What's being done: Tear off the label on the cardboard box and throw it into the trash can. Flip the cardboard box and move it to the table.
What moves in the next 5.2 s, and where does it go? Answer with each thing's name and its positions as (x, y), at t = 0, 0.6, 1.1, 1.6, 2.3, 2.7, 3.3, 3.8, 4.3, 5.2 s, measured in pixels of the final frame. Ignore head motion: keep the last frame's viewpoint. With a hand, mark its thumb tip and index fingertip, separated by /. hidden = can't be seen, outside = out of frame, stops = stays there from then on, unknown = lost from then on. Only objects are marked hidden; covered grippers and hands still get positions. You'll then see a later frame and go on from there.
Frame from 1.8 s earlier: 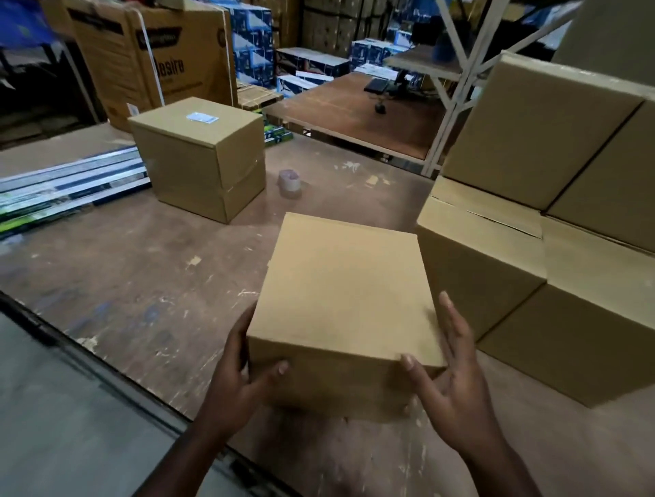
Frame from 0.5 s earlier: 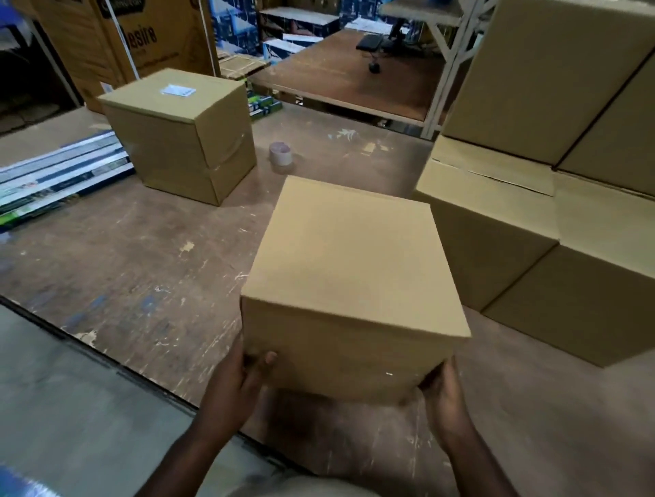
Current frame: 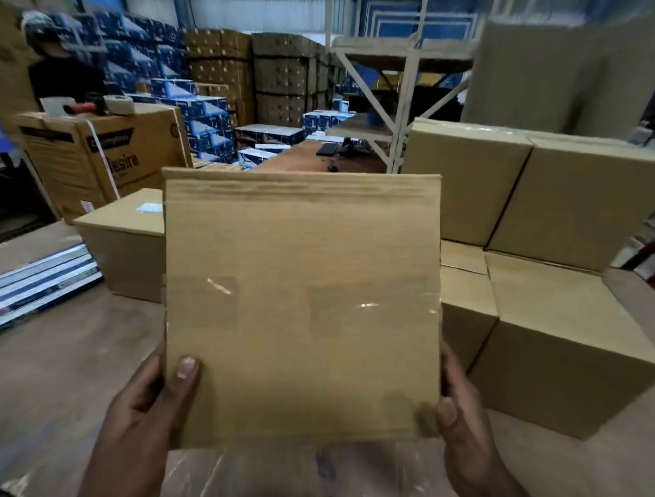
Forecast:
plain taped cardboard box: (303, 307) (489, 162) (434, 220) (463, 245) (445, 225) (449, 224) (464, 214) stops
taped cardboard box with creased flaps: (125, 244) (125, 244) (125, 244) (125, 244) (125, 244) (125, 244) (125, 244) (125, 244) (127, 237) (263, 346)
white barcode label: (150, 208) (150, 208) (150, 208) (150, 208) (150, 208) (150, 208) (150, 208) (150, 208) (143, 207) (270, 311)
left hand: (182, 387)/(197, 332) (350, 200)/(378, 163) (408, 234)/(391, 169) (408, 231)/(413, 166) (399, 203)/(405, 149) (409, 205)/(417, 150) (314, 319)/(311, 294) (124, 251)/(122, 242) (98, 215)/(80, 220) (195, 285)/(208, 279)
right hand: (445, 381)/(426, 315) (579, 313)/(644, 247) (539, 317)/(560, 289) (568, 263)/(643, 200) (510, 245)/(555, 167) (516, 245)/(562, 167) (333, 328)/(341, 283) (146, 274)/(164, 246) (124, 226)/(165, 226) (214, 410)/(209, 388)

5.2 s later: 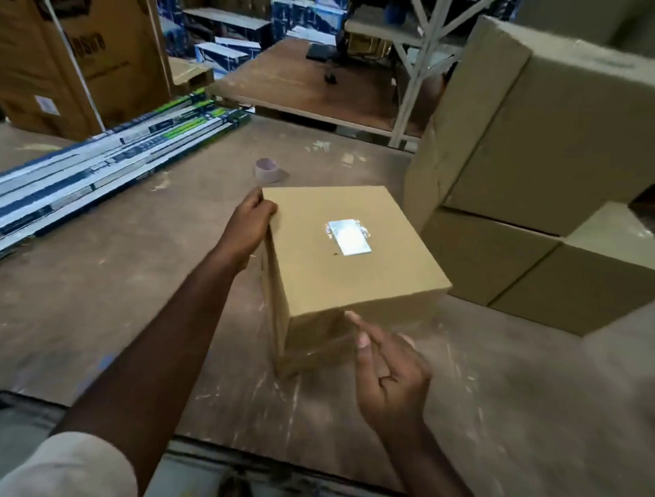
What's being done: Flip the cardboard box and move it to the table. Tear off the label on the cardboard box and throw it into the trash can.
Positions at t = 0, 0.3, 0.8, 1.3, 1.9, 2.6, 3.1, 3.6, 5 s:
taped cardboard box with creased flaps: (346, 272) (335, 273) (366, 323) (361, 324) stops
white barcode label: (349, 237) (352, 238) (416, 305) (406, 298) (414, 305) (420, 297) (424, 295) (424, 297) outside
left hand: (274, 208)/(282, 202) (334, 234)/(294, 221) (382, 298)/(347, 261) (417, 297)/(396, 272) (416, 300)/(408, 279) (400, 284)/(407, 264) (405, 279)/(405, 276) (393, 280)/(405, 281) outside
right hand: (367, 333)/(355, 313) (447, 285)/(454, 265) (538, 368)/(532, 374) (421, 294)/(434, 250) (424, 293)/(423, 282) (435, 282)/(448, 267) (434, 283)/(435, 284) (444, 276)/(438, 277) outside

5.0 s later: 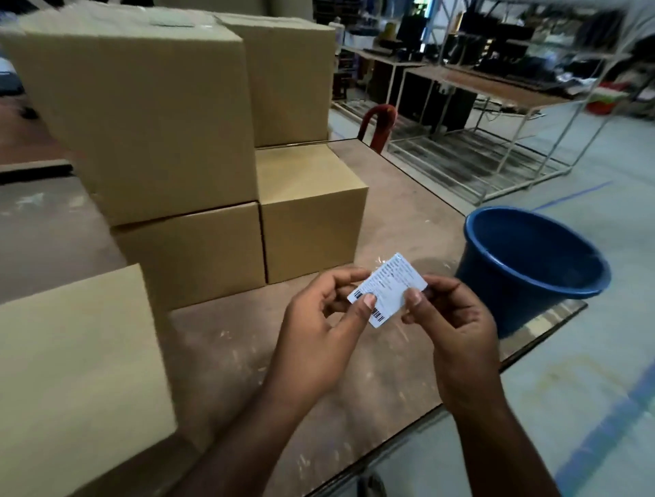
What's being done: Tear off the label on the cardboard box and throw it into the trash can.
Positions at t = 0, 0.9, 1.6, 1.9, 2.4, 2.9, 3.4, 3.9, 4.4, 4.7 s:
taped cardboard box with creased flaps: (82, 384) (82, 384) (82, 384) (82, 384) (82, 384) (82, 384) (82, 384) (82, 384) (160, 380) (193, 355)
white barcode label: (387, 289) (534, 259) hidden hidden hidden hidden hidden hidden hidden hidden
left hand: (370, 297)/(367, 276) (531, 270)/(505, 242) (411, 267)/(393, 243) (202, 321)/(182, 286) outside outside outside outside outside outside
right hand: (413, 294)/(413, 279) (540, 253)/(542, 247) (435, 254)/(425, 253) (255, 329)/(240, 328) outside outside/(2, 337) outside outside (115, 447)/(176, 369) (218, 370)/(225, 337)

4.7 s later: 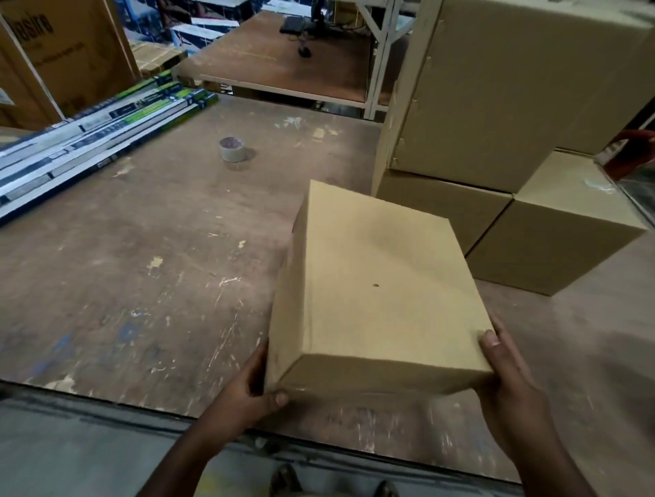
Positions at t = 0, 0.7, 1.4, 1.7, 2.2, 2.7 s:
taped cardboard box with creased flaps: (377, 295) (572, 261) outside outside outside outside

